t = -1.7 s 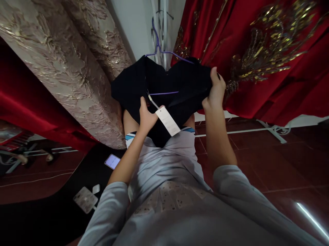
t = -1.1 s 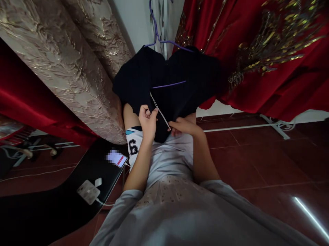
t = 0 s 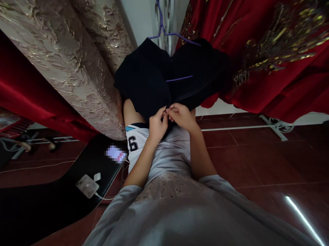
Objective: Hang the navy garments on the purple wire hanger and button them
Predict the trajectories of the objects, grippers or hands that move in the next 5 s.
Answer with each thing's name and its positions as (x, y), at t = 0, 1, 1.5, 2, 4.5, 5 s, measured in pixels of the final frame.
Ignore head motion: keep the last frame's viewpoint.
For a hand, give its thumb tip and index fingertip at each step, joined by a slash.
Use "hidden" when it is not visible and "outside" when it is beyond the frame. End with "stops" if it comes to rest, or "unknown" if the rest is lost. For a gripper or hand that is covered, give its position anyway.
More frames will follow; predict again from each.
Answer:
navy garment with tag: (164, 83) (167, 88) (163, 81) (160, 121) (132, 124) (161, 85)
purple wire hanger: (164, 48) (164, 48) (164, 48) (164, 48) (142, 75) (172, 25)
left hand: (167, 113)/(169, 106) (164, 77)/(160, 69) unknown
right hand: (166, 110)/(168, 112) (168, 36)/(167, 58) (149, 93)/(152, 100) (154, 106)/(155, 103) (162, 91)/(166, 63) (191, 70)/(201, 29)

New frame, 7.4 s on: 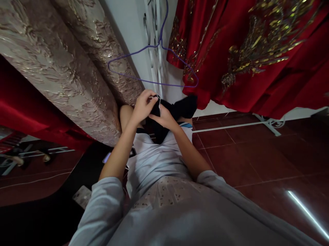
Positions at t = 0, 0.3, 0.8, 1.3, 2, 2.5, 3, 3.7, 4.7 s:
navy garment with tag: (164, 118) (163, 124) (155, 112) (156, 111) (171, 100) (171, 97) (163, 93) (149, 127) (158, 95)
purple wire hanger: (156, 63) (156, 63) (156, 63) (170, 63) (168, 54) (160, 53) (160, 52) (141, 78) (152, 57)
left hand: (157, 98)/(155, 100) (157, 114)/(159, 121) (120, 106)/(119, 108) (140, 67)/(137, 68) (139, 68)/(137, 64) (139, 61)/(137, 60) (130, 66)/(124, 68) (150, 91)/(154, 90) (153, 103)/(149, 100)
right hand: (152, 115)/(153, 108) (158, 106)/(161, 109) unknown

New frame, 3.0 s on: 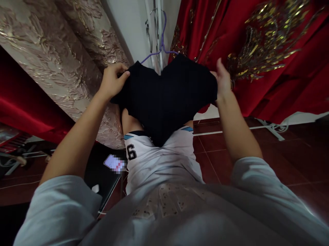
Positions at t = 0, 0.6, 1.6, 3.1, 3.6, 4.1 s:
navy garment with tag: (164, 96) (150, 129) (160, 97) (162, 96) (161, 95) (159, 93)
purple wire hanger: (162, 58) (143, 83) (154, 62) stops
left hand: (133, 70)/(127, 72) (152, 94)/(156, 93) (155, 106)/(151, 102) (163, 121)/(161, 120) (162, 99)/(163, 96) (104, 68)/(108, 72)
right hand: (212, 59)/(196, 74) (160, 113)/(165, 117) (217, 71)/(207, 74) (161, 117)/(162, 123) (165, 42)/(161, 66) (148, 97)/(152, 104)

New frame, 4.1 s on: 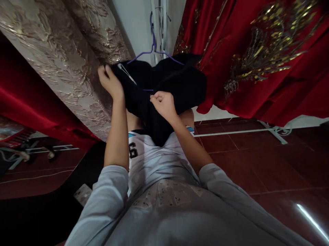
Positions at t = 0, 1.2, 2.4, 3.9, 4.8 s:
navy garment with tag: (162, 92) (158, 114) (164, 95) (160, 90) (161, 98)
purple wire hanger: (154, 60) (154, 60) (157, 55) (177, 52) (165, 62)
left hand: (108, 67)/(112, 70) (137, 106)/(134, 109) (134, 65)/(130, 65) (126, 80)/(136, 88) unknown
right hand: (150, 96)/(154, 103) (173, 86)/(178, 91) unknown

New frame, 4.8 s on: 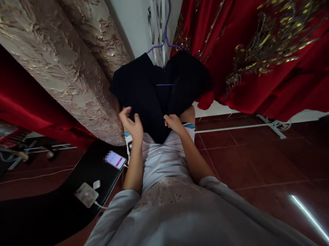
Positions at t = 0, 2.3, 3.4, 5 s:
navy garment with tag: (160, 94) (167, 90) (165, 110) (170, 87)
purple wire hanger: (164, 56) (164, 56) (164, 56) (169, 34)
right hand: (164, 117)/(165, 122) (165, 97)/(162, 103) (181, 81)/(185, 85) (210, 54)/(205, 64)

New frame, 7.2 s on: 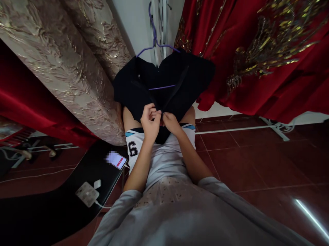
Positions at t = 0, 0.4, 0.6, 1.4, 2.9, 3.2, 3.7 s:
navy garment with tag: (163, 92) (162, 92) (159, 93) (165, 88) (162, 126) (161, 122) (158, 111)
left hand: (160, 110)/(153, 105) (162, 118)/(161, 119) (169, 119)/(166, 122) (122, 94)/(126, 99) (157, 102)/(154, 103) (147, 102)/(155, 107) (124, 103)/(121, 106)
right hand: (160, 112)/(160, 121) (158, 104)/(158, 110) (161, 62)/(159, 73) (153, 105)/(152, 109) (148, 115)/(150, 107) (149, 100)/(152, 101) (170, 86)/(177, 88)

